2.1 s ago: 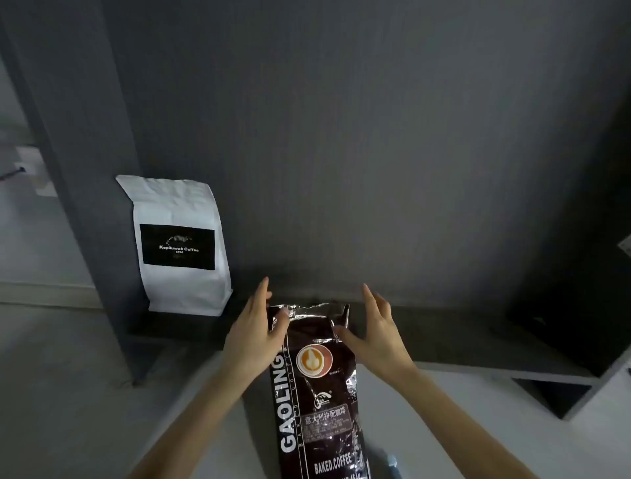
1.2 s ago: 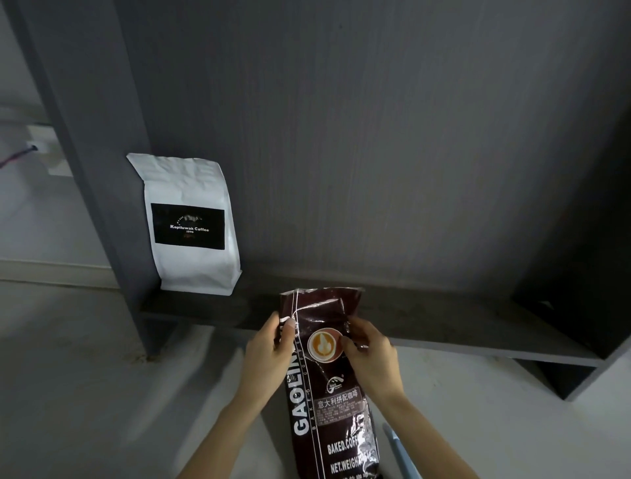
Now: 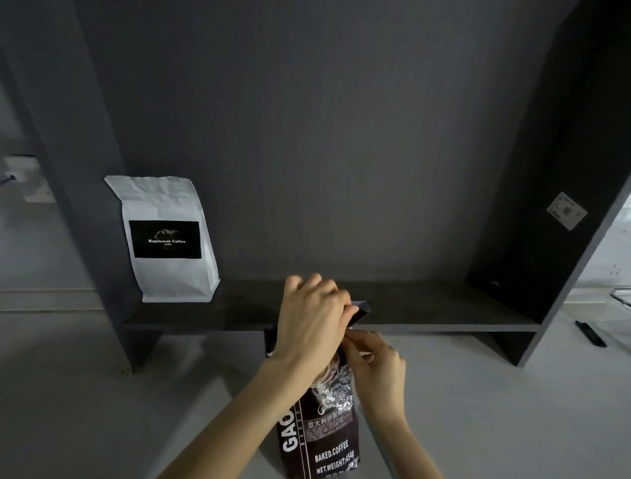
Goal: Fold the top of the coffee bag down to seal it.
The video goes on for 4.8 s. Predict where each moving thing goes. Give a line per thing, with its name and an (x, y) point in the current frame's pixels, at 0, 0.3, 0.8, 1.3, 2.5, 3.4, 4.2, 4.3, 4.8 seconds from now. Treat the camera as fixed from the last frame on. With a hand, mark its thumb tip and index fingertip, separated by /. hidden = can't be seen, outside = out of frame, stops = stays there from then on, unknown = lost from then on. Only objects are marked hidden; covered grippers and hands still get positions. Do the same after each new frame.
dark brown coffee bag: (317, 400) (311, 391) (316, 388) (322, 393) (326, 416) (328, 418) (327, 409) (325, 400) (319, 365)
left hand: (353, 312)/(340, 314) (341, 276)/(327, 281) (293, 325)/(279, 292) (294, 366)/(299, 358) (301, 394)/(297, 355) (298, 389)/(299, 373) (293, 379)/(289, 363) (294, 370)/(285, 356) (292, 338)/(294, 331)
right hand: (342, 339)/(338, 332) (337, 336)/(330, 337) (349, 338)/(346, 337) (359, 344)/(356, 346) (359, 380)/(354, 362) (362, 386)/(358, 382) (362, 379)/(355, 375) (359, 369)/(354, 366) (348, 330)/(346, 330)

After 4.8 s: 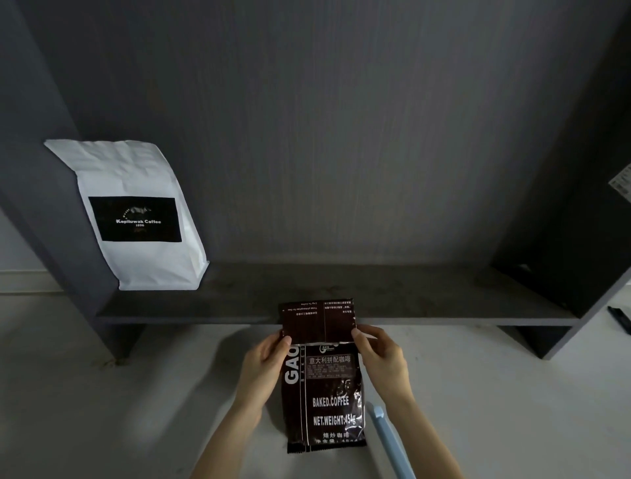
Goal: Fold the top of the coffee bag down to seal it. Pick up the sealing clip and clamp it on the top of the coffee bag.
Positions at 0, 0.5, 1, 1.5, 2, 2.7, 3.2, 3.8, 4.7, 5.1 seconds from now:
dark brown coffee bag: (322, 377) (323, 385) (323, 385) (323, 385) (323, 385) (323, 385) (323, 385) (322, 374) (337, 427) (335, 434)
light blue sealing clip: (393, 450) (393, 450) (396, 445) (377, 426) (353, 427) (306, 419) (350, 340) (386, 297) (363, 354) (345, 378)
left hand: (291, 336)/(292, 327) (287, 362)/(278, 336) (331, 415)/(343, 397) (349, 409)/(356, 395) (310, 396)/(331, 400) (252, 390)/(272, 387) (248, 319)/(269, 318) (288, 299)/(288, 283) (303, 393)/(311, 378) (303, 400)/(313, 389)
right hand: (355, 328)/(353, 326) (376, 367)/(373, 359) (404, 468)/(399, 442) (385, 449)/(373, 427) (358, 445)/(345, 419) (359, 449)/(349, 454) (406, 368)/(393, 375) (425, 325)/(412, 328) (412, 389)/(411, 386) (392, 391)/(391, 383)

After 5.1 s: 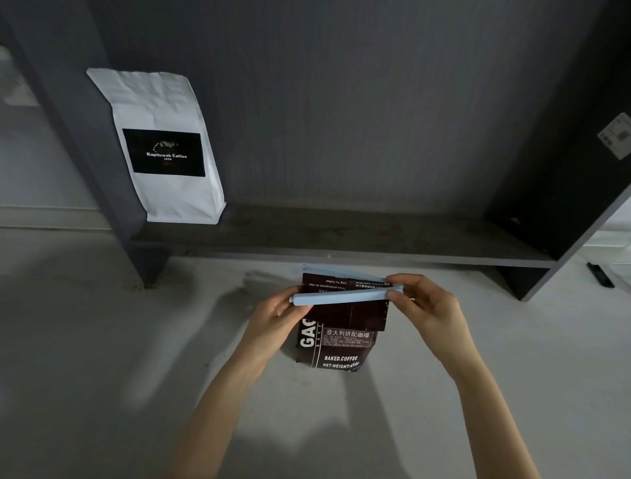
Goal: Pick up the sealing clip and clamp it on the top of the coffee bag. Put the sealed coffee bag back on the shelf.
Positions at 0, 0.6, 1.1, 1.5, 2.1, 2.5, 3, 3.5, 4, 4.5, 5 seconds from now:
dark brown coffee bag: (339, 324) (339, 325) (339, 325) (340, 325) (339, 326) (339, 327) (340, 317) (337, 308) (305, 221) (262, 172) (259, 176)
light blue sealing clip: (348, 288) (344, 293) (342, 292) (342, 291) (339, 292) (338, 294) (339, 276) (335, 261) (301, 165) (258, 123) (256, 130)
left hand: (313, 300)/(323, 289) (312, 299)/(319, 291) (313, 300)/(320, 290) (315, 301)/(319, 287) (299, 284)/(302, 279) (299, 286)/(302, 283) (316, 331)/(310, 297) (306, 339)/(303, 314) (277, 255)/(266, 231) (239, 198)/(230, 181) (238, 201)/(230, 187)
right hand: (388, 292)/(388, 282) (385, 293)/(383, 282) (383, 293)/(383, 283) (385, 292)/(384, 285) (385, 295)/(384, 288) (385, 297)/(385, 291) (362, 325)/(374, 294) (358, 342)/(364, 311) (330, 257)/(335, 226) (284, 202)/(291, 171) (283, 210)/(291, 180)

